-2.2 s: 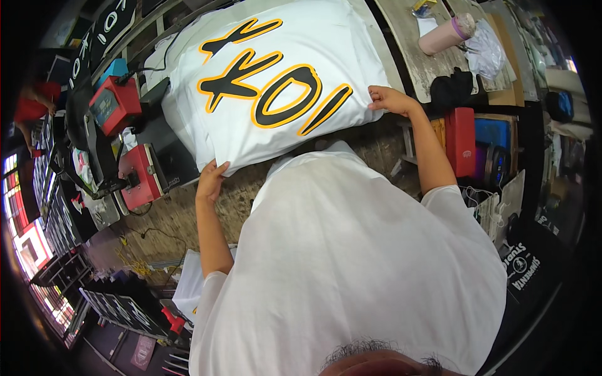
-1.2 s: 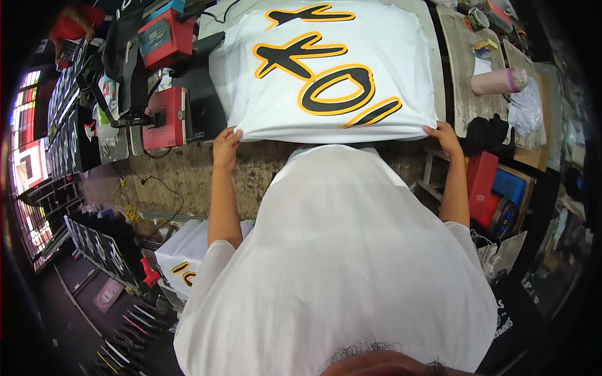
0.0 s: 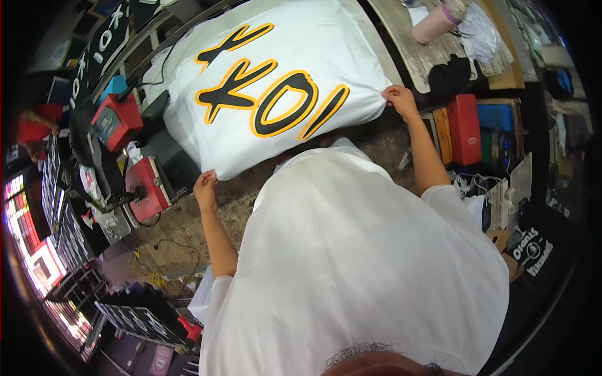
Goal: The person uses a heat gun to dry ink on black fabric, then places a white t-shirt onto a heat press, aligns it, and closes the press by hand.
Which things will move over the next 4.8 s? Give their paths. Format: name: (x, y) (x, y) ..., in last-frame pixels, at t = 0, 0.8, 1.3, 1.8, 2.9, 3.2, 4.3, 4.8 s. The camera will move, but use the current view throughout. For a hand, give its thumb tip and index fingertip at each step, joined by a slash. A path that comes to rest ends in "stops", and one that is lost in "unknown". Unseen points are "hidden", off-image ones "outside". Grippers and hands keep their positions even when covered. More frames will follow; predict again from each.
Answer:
left hand: (212, 170)/(212, 169) (207, 132)/(205, 136) (197, 100)/(192, 103) (199, 81)/(195, 82) (222, 65)/(216, 67) (220, 59)/(215, 58) (192, 91)/(187, 92) (291, 116)/(273, 94)
right hand: (384, 90)/(385, 91) (353, 61)/(358, 59) (339, 36)/(348, 30) (319, 29)/(322, 24) (309, 32)/(313, 26) (309, 27)/(314, 24) (332, 30)/(336, 24) (292, 101)/(292, 77)

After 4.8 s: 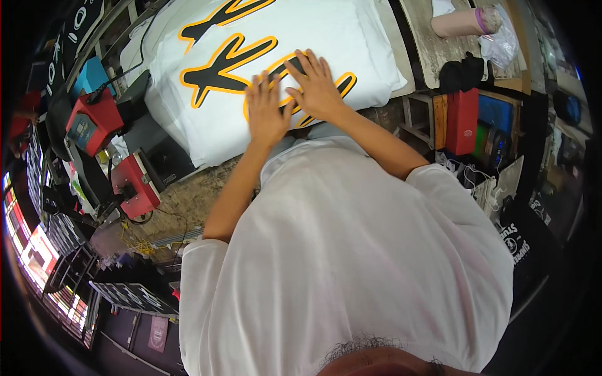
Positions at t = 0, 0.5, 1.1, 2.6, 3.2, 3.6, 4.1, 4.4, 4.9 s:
white lint roller roll: hidden hidden hidden (264, 260) (246, 118) (259, 99) (209, 31) (219, 112) (191, 55)
left hand: (291, 100)/(272, 75) (294, 123)/(273, 85) (240, 156)/(208, 122) (254, 271)/(251, 276) (236, 129)/(225, 121) (243, 106)/(250, 107) (168, 35)/(201, 36) (169, 104)/(210, 108) (171, 61)/(188, 62)
right hand: (293, 83)/(295, 56) (304, 116)/(303, 76) (368, 101)/(354, 70) (264, 113)/(246, 100) (259, 112)/(261, 111) (271, 89)/(266, 88) (221, 4)/(218, 21) (229, 66)/(227, 96) (205, 28)/(198, 49)

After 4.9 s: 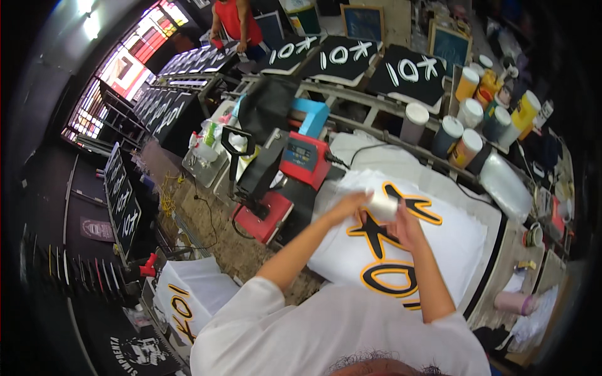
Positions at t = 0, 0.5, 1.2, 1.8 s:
white lint roller roll: (382, 204) (418, 211) (435, 233) (441, 229)
left hand: (372, 194)/(373, 202) (411, 191)/(408, 207) (432, 214)/(425, 227) (435, 207)/(433, 219)
right hand: (404, 203)/(387, 204) (441, 204)/(421, 212) (461, 232)/(437, 233) (462, 230)/(445, 228)

